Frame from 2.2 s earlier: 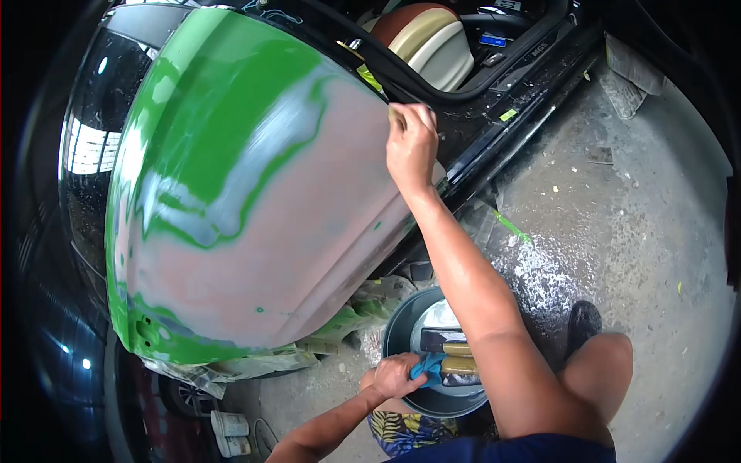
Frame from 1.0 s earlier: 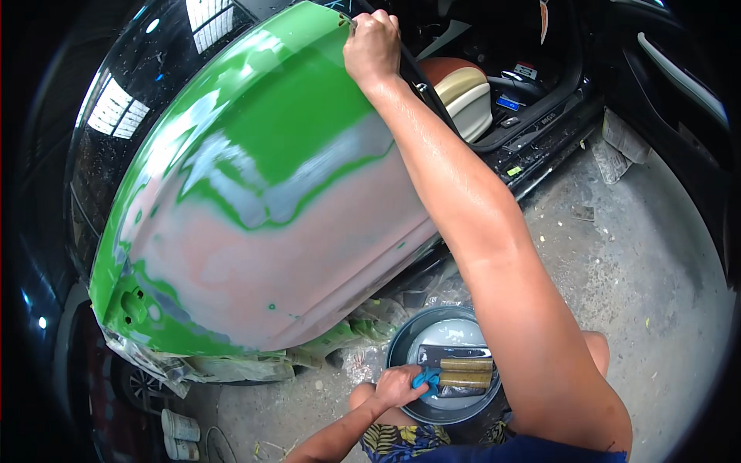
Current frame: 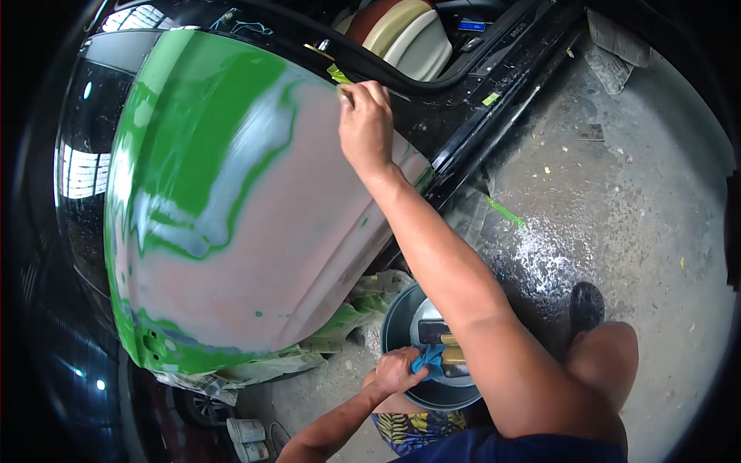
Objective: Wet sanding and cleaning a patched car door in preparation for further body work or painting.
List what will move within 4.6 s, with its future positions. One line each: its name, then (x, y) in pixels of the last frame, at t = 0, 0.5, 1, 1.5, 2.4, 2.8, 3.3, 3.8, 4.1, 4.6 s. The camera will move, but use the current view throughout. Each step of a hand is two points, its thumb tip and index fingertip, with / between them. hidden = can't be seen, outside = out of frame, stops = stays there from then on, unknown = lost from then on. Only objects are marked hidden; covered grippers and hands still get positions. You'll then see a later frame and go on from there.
small folded sandpaper piece: (345, 95) (369, 110) (418, 160) (449, 176) (432, 169) (443, 170) (436, 174) (433, 169) (441, 172) (394, 138)
right hand: (346, 97)/(344, 90) (369, 111)/(368, 104) (417, 159)/(417, 153) (444, 173)/(445, 177) (430, 168)/(430, 164) (440, 171)/(440, 170) (433, 175)/(434, 174) (432, 172)/(430, 172) (440, 171)/(439, 173) (395, 141)/(394, 132)

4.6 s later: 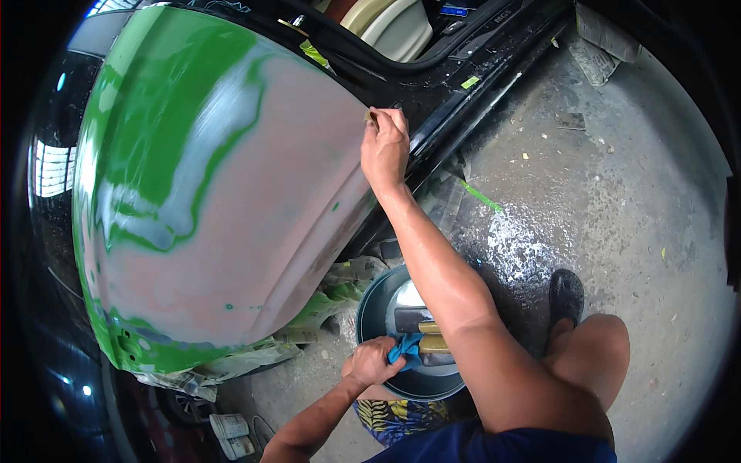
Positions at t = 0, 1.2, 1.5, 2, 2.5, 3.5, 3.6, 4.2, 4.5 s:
blue cloth: (406, 350) (257, 277) (177, 76) (273, 84) (377, 310) (399, 355) (397, 356) (402, 352) (401, 351)
small folded sandpaper piece: (370, 118) (350, 97) (332, 84) (335, 84) (411, 163) (414, 161) (410, 164) (415, 155) (391, 135)
left hand: (403, 356)/(390, 354) (228, 283)/(226, 268) (193, 98)/(174, 68) (272, 90)/(276, 73) (380, 317)/(365, 308) (400, 358)/(390, 357) (398, 360)/(388, 358) (403, 355)/(393, 353) (403, 355)/(393, 354)
right hand: (371, 121)/(371, 111) (347, 100)/(349, 93) (327, 98)/(331, 78) (336, 100)/(335, 83) (408, 164)/(411, 162) (411, 160)/(411, 158) (409, 160)/(409, 160) (412, 152)/(411, 154) (388, 133)/(387, 128)

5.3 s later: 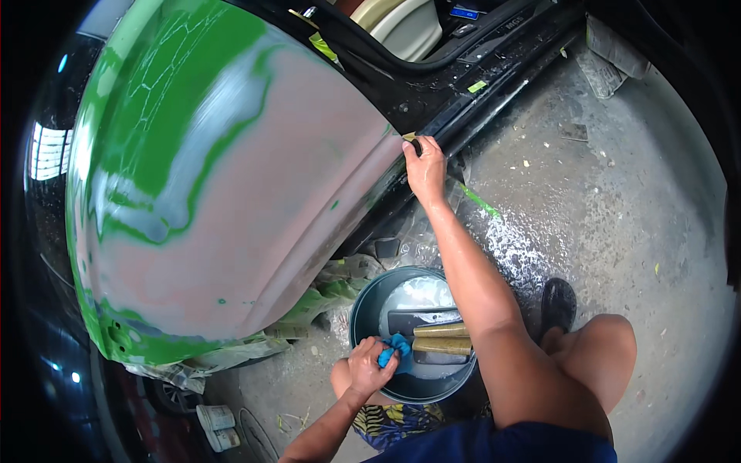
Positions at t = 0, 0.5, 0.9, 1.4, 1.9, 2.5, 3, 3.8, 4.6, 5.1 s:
blue cloth: (394, 350) (387, 354) (385, 360) (395, 355) (401, 336) (297, 384) (107, 162) (292, 370) (371, 390) (337, 408)
small folded sandpaper piece: (412, 142) (422, 161) (406, 166) (354, 118) (403, 192) hidden hidden hidden hidden hidden
curled yellow-backed sandpaper sheet: hidden hidden hidden hidden hidden hidden hidden hidden (429, 266) (395, 312)
left hand: (396, 353)/(387, 353) (389, 360)/(380, 356) (393, 365)/(383, 358) (397, 363)/(388, 357) (419, 346)/(412, 327) (371, 324)/(369, 295) (177, 110)/(135, 78) (369, 300)/(361, 277) (422, 345)/(410, 345) (405, 338)/(394, 313)
right hand: (407, 141)/(411, 137) (416, 159)/(413, 151) (403, 167)/(401, 150) (353, 121)/(354, 98) (398, 195)/(399, 194) (447, 285)/(452, 272) (431, 282)/(440, 268) (433, 288)/(436, 282) (435, 269)/(444, 265) (434, 323)/(429, 320)

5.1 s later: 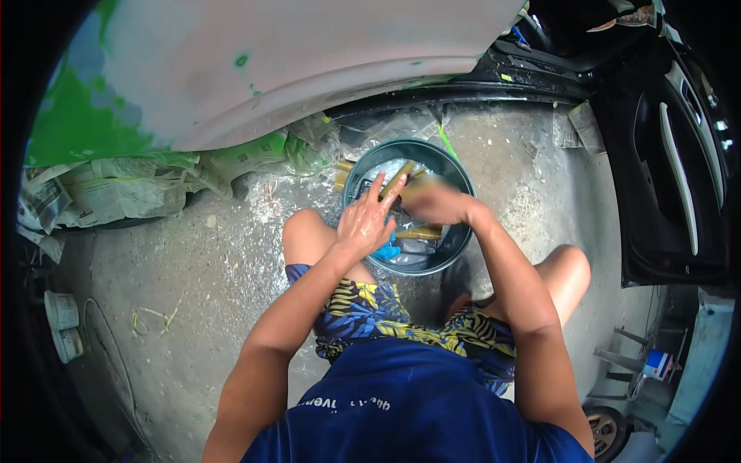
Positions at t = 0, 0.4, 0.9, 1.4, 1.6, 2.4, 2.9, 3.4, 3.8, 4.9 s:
blue cloth: (388, 247) (386, 247) (383, 257) (411, 239) (398, 252) (398, 252) (398, 252) (398, 252) (398, 252) hidden
curled yellow-backed sandpaper sheet: (397, 181) (377, 185) (376, 189) (415, 166) (415, 175) (415, 205) (386, 188) (395, 197) (381, 223) hidden
left hand: (391, 212)/(397, 180) (392, 232)/(374, 229) (393, 222)/(381, 215) (413, 202)/(399, 196) (383, 226)/(371, 221) (392, 215)/(379, 207) (388, 177)/(387, 180) (375, 184)/(369, 168) (378, 205)/(373, 185) (404, 220)/(385, 220)
right hand: (418, 208)/(407, 207) (413, 182)/(416, 180) (402, 198)/(401, 199) (421, 176)/(423, 174) (366, 201)/(369, 200) (416, 195)/(425, 177) (397, 209)/(402, 183) (405, 188)/(404, 182) (407, 184)/(403, 185) (383, 180)/(384, 170)

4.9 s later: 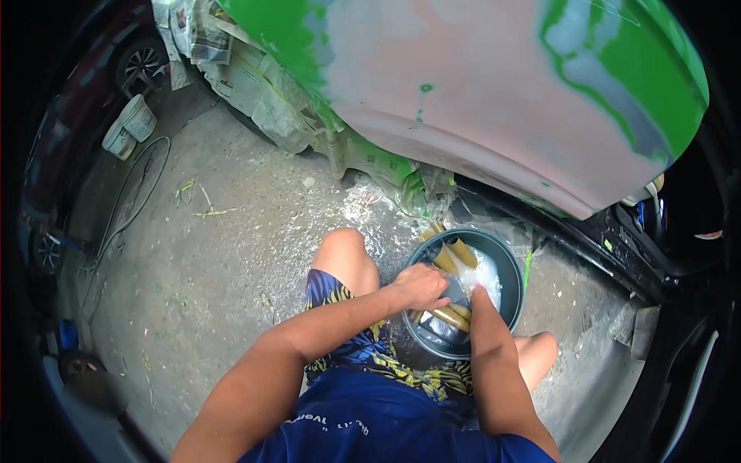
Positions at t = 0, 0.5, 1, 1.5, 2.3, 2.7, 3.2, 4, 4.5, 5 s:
dark green plastic bucket: (463, 294) (463, 294) (463, 294) (463, 294) (463, 294) (463, 294) (463, 294) (457, 292) (477, 304) (530, 317)
folded dark sandpaper sheet: hidden hidden (484, 282) (470, 277) (472, 284) (494, 277) (489, 281) (521, 271) (527, 286) (571, 301)
black square sandpaper sheet: hidden hidden hidden hidden (445, 295) (446, 294) (516, 304) stops
left hand: (446, 301)/(432, 290) (441, 299)/(428, 289) (436, 296)/(425, 287) (445, 304)/(468, 265) (430, 315)/(422, 298) (427, 320)/(419, 299) (473, 297)/(489, 269) (416, 236)/(413, 226) (442, 246)/(439, 236) (510, 271)/(505, 255)
right hand: (453, 261)/(459, 255) (452, 267)/(454, 256) (485, 281)/(493, 264) (471, 293)/(484, 261) (475, 280)/(481, 282) (510, 270)/(523, 250) (511, 273)/(497, 267) (529, 277)/(523, 275) (536, 290)/(526, 289) (579, 305)/(568, 305)

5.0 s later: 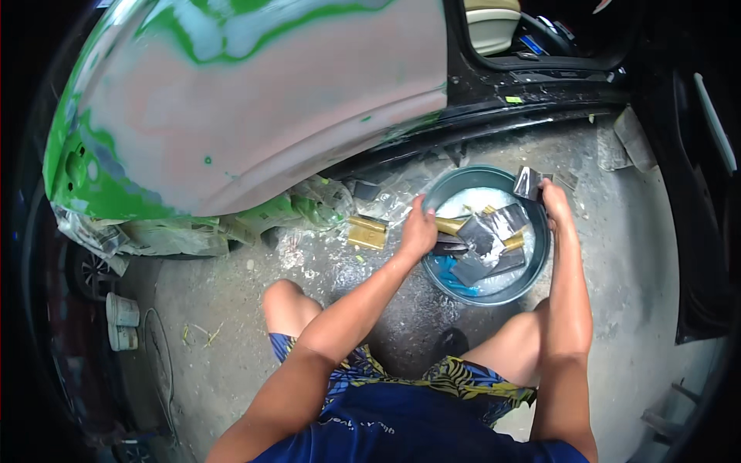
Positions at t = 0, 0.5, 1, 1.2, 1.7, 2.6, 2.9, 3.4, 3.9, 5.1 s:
blue cloth: (452, 275) (452, 280) (444, 259) (418, 175) (353, 79) (130, 57) (108, 65) stops
folded dark sandpaper sheet: (529, 183) (494, 198) (478, 194) (497, 186) (477, 188) (417, 123) (317, 153) (386, 125) (366, 139) (398, 132)
left hand: (433, 208)/(421, 197) (448, 274)/(446, 263) (451, 258)/(446, 253) (430, 152)/(427, 148) (348, 105)/(357, 93) (116, 64)/(122, 39) (98, 75)/(92, 42) (103, 77)/(95, 38) stops
right hand: (540, 180)/(530, 188) (475, 215)/(475, 213) (476, 209)/(479, 209) (487, 192)/(489, 187) (485, 175)/(482, 181) (403, 116)/(425, 120) (297, 152)/(333, 149) (369, 124)/(396, 125) (348, 140)/(374, 137) (386, 133)/(406, 127)

